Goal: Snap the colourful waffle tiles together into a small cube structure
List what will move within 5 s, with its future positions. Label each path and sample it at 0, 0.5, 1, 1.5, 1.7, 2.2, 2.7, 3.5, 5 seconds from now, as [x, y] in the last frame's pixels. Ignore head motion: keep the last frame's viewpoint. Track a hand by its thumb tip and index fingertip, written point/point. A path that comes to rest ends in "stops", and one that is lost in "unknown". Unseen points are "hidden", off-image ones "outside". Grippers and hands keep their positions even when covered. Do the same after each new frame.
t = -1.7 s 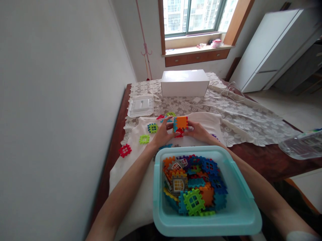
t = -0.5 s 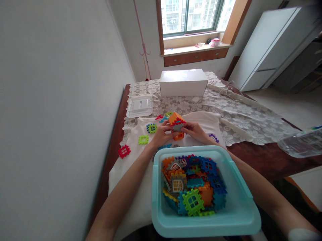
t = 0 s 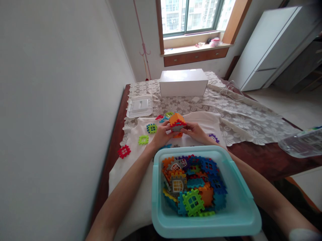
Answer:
multicoloured waffle tile structure: [177, 125] [178, 125] [179, 122] [176, 122] [176, 121] [177, 123] [176, 123] [171, 120] hidden
purple tile with white window: [214, 138] [214, 138] [214, 138] [214, 138] [214, 138] [214, 138] [214, 138] [214, 138] [192, 122]
left hand: [179, 133]/[179, 128] [180, 133]/[180, 128] [176, 130]/[174, 126] [176, 130]/[171, 117] [177, 130]/[172, 119] [179, 133]/[176, 123] [179, 134]/[171, 126] [175, 128]/[169, 121] unknown
right hand: [180, 131]/[176, 127] [178, 133]/[178, 132] [182, 126]/[182, 124] [182, 130]/[180, 122] [180, 130]/[179, 122] [181, 130]/[178, 121] [181, 127]/[182, 125] [193, 129]/[189, 128] [191, 128]/[185, 122]

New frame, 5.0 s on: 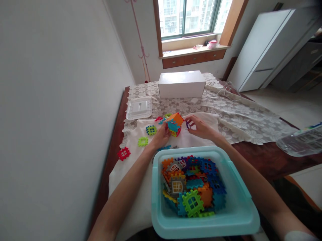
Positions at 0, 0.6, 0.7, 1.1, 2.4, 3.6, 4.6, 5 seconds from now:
multicoloured waffle tile structure: hidden [172, 122] [172, 122] [174, 124] [177, 126] stops
purple tile with white window: [190, 124] [186, 125] [185, 124] [181, 126] [176, 128] stops
right hand: [190, 130]/[184, 123] [183, 128]/[186, 124] [183, 128]/[186, 124] [180, 132]/[178, 126] [180, 132]/[173, 128] [180, 132]/[174, 130] [181, 126]/[182, 118] [181, 126]/[179, 121]

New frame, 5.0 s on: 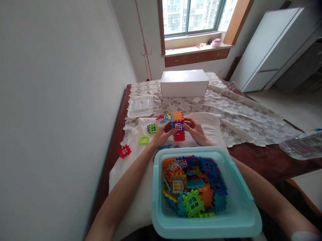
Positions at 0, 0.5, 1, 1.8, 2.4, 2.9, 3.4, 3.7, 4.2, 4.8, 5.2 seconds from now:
right hand: [182, 125]/[181, 120] [182, 125]/[181, 120] [181, 129]/[179, 118] [180, 131]/[179, 117] [180, 131]/[179, 117] [179, 134]/[180, 119] [180, 130]/[179, 118] [180, 129]/[178, 120] [180, 130]/[178, 118] stops

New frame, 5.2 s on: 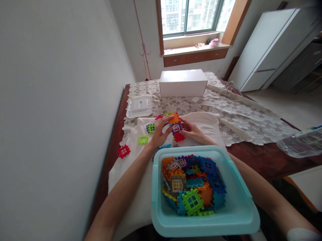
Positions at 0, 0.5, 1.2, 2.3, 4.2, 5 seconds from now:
multicoloured waffle tile structure: [177, 127] [177, 124] [176, 123] [153, 115] [164, 122] [172, 126]
purple tile with white window: [177, 128] [178, 126] [172, 125] [153, 115] hidden hidden
lime green window tile: [151, 128] [151, 128] [151, 128] hidden hidden [174, 126]
left hand: [174, 128]/[174, 117] [177, 132]/[171, 113] [178, 131]/[170, 119] [160, 118]/[152, 116] [164, 121]/[163, 120] [174, 129]/[174, 122]
right hand: [179, 132]/[176, 117] [181, 131]/[177, 116] [178, 129]/[178, 120] [180, 133]/[175, 134] unknown

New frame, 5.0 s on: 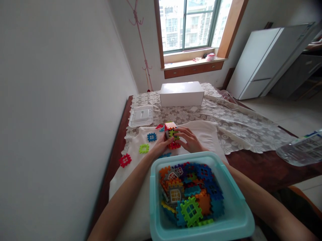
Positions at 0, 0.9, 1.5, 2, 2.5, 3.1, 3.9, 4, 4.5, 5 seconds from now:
right hand: [177, 140]/[173, 137] [176, 141]/[172, 137] [178, 133]/[179, 129] [178, 135]/[180, 128] [177, 139]/[180, 128] [177, 140]/[175, 129] [177, 141]/[174, 130] [177, 143]/[173, 131] [175, 143]/[177, 134] [177, 141]/[175, 130]

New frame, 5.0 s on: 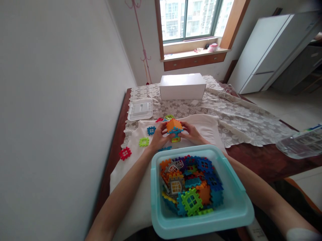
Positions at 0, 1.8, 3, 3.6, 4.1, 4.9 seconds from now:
multicoloured waffle tile structure: [174, 129] [176, 132] [173, 122] [176, 122] [174, 122] [174, 126]
right hand: [177, 135]/[175, 123] [178, 133]/[175, 124] [186, 123]/[184, 116] [187, 121]/[186, 118] stops

